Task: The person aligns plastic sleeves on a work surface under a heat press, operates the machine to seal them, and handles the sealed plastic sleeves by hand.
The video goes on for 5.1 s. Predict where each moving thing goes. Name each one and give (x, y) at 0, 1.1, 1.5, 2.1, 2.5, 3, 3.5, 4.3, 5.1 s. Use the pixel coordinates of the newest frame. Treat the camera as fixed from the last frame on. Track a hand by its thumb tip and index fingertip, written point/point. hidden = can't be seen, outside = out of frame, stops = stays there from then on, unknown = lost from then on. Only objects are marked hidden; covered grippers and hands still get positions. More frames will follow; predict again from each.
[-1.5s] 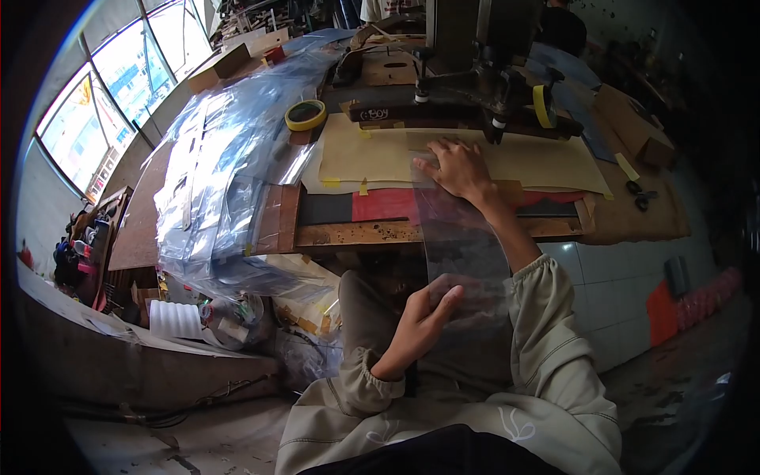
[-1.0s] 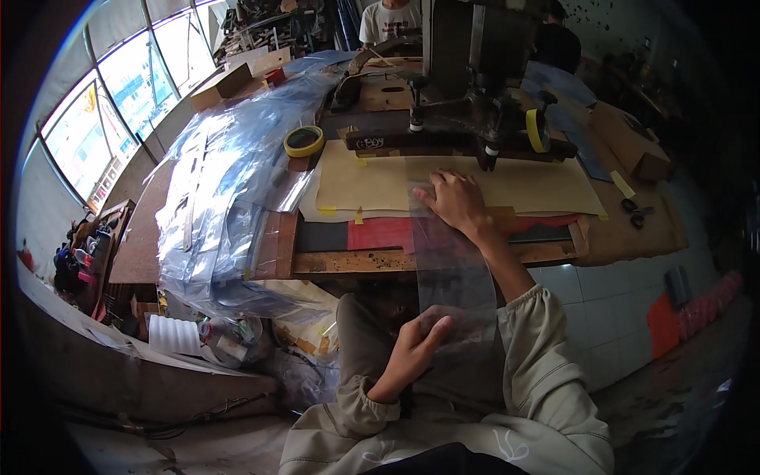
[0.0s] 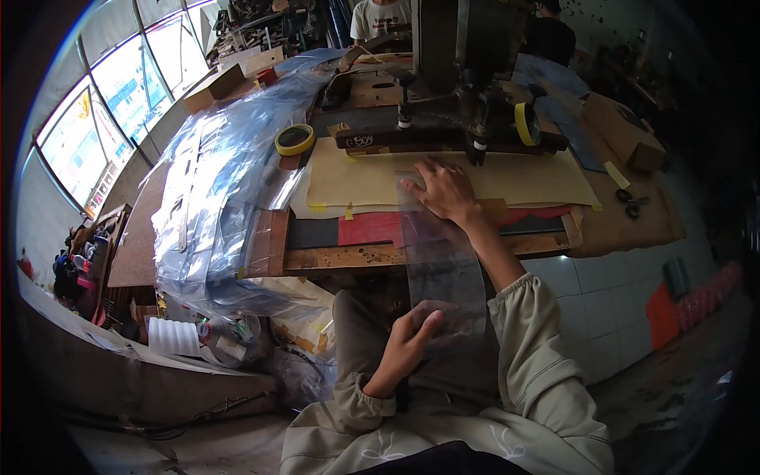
left hand: (439, 311)/(452, 309) (431, 304)/(445, 303) (430, 302)/(442, 301) (428, 301)/(442, 301) (427, 301)/(438, 300) (428, 302)/(439, 302) (386, 298)/(401, 294) (412, 308)/(411, 296) (411, 308)/(411, 298)
right hand: (403, 182)/(422, 168) (404, 178)/(424, 169) (402, 179)/(425, 169) (405, 181)/(426, 175) (405, 180)/(426, 175) (405, 179)/(427, 175) (472, 253)/(472, 233) unknown

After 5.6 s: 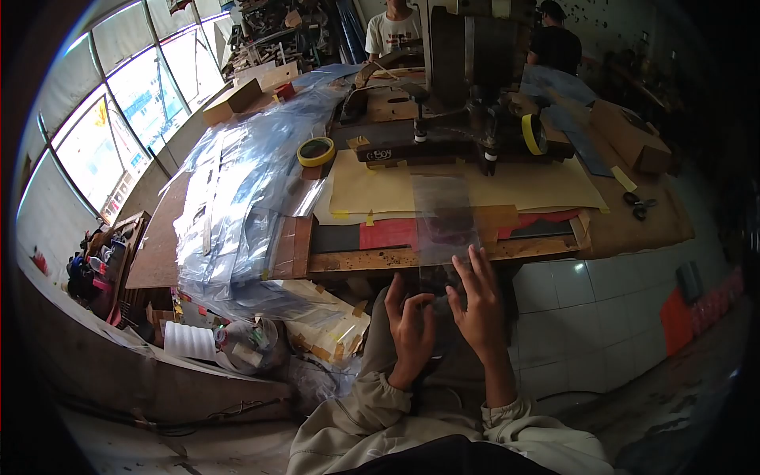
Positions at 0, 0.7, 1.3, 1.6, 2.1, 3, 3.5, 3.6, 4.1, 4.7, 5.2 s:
bunch of clear plastic sleeves: (448, 256) (447, 256) (449, 252) (439, 262) (445, 306) (462, 304) (448, 286) (453, 284) (458, 275) (451, 281) (451, 274)
right hand: (452, 287)/(458, 257) (453, 287)/(457, 258) (475, 280)/(476, 265) (465, 281)/(464, 266) (488, 324)/(500, 293) (503, 202)/(497, 214) (496, 209)/(489, 219) (508, 199)/(498, 209) (500, 156)/(491, 167) (425, 212)/(442, 210) (412, 206)/(436, 190)

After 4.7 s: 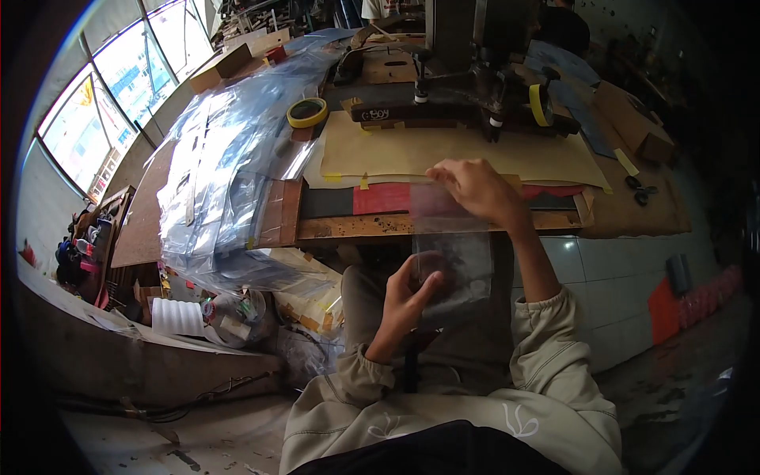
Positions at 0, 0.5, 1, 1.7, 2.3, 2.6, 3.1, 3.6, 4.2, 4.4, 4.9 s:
bunch of clear plastic sleeves: (452, 252) (452, 244) (452, 230) stops
left hand: (439, 273)/(438, 258) (441, 270)/(439, 251) (440, 240)/(439, 222) (441, 231)/(439, 215) (443, 231)/(442, 217) (444, 235)/(443, 220) (438, 241)/(416, 218) (429, 258)/(400, 209) (428, 258)/(410, 210) stops
right hand: (426, 175)/(444, 175) (411, 169)/(436, 155) (410, 164)/(429, 149) (413, 157)/(432, 136) (415, 158)/(433, 139) (414, 159)/(434, 141) (439, 211)/(455, 181) (441, 243)/(451, 213) (446, 242)/(451, 214) stops

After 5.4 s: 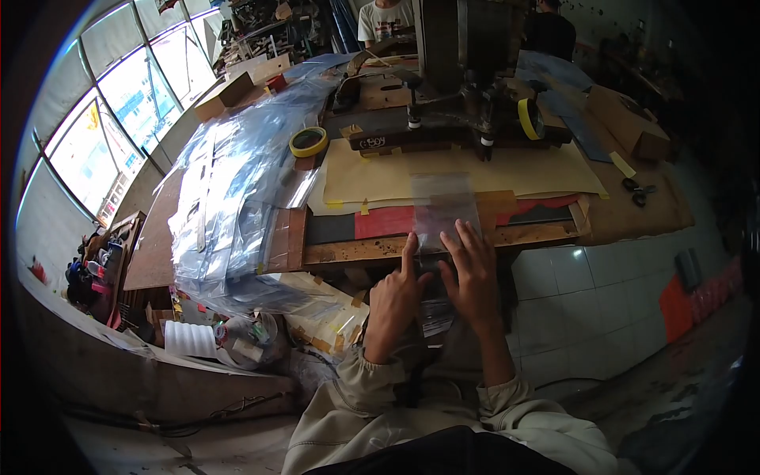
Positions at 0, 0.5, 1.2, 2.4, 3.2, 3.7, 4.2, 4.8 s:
bunch of clear plastic sleeves: (445, 247) (446, 247) (446, 247) (434, 262) (456, 290) (457, 291) (457, 289) (455, 270)
left hand: (429, 275)/(407, 233) (428, 276)/(407, 232) (429, 276)/(407, 232) (425, 276)/(414, 242) (440, 324)/(433, 288) (440, 326)/(433, 292) (440, 325)/(433, 291) (439, 304)/(445, 285)

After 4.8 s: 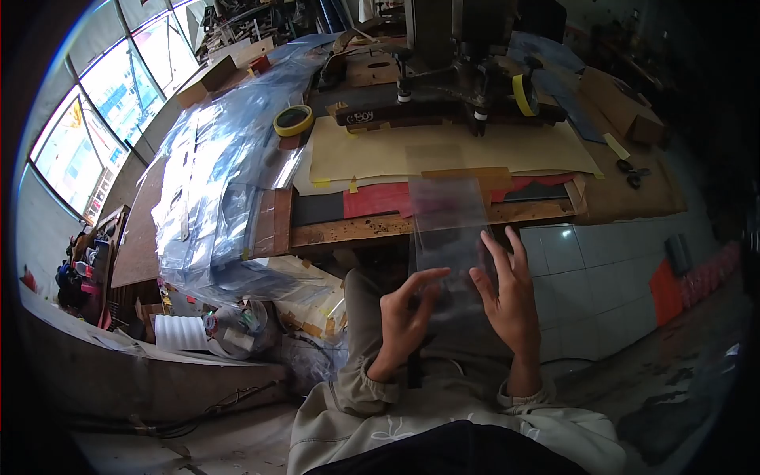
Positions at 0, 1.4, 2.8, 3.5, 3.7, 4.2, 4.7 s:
bunch of clear plastic sleeves: (451, 248) (434, 221) (432, 218) (437, 214) (435, 217) stops
left hand: (435, 285)/(441, 264) (421, 225)/(427, 214) (420, 221)/(425, 211) (417, 236)/(415, 217) (415, 250)/(408, 226) (415, 260)/(409, 237) (415, 258)/(409, 236)
right hand: (474, 269)/(488, 235) (462, 225)/(463, 202) (462, 220)/(461, 197) (464, 241)/(463, 222) (461, 248)/(461, 229) stops

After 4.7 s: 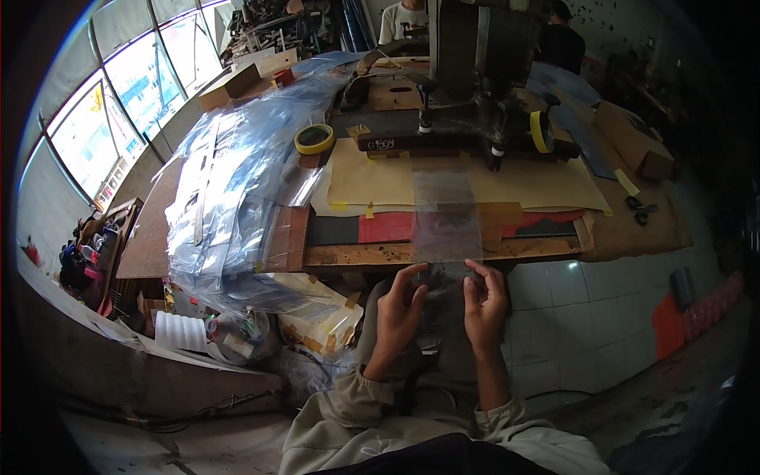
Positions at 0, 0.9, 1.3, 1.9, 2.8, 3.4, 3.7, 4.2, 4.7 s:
bunch of clear plastic sleeves: (445, 253) (446, 253) (446, 253) (446, 254) (448, 253) (451, 269) (457, 313) (449, 305) (449, 303)
left hand: (424, 287)/(420, 265) (424, 288)/(420, 266) (424, 288)/(420, 265) (424, 289)/(420, 266) (426, 281)/(422, 263) (433, 324)/(432, 297) (441, 360)/(439, 330) (438, 367)/(438, 341) (437, 361)/(409, 313)

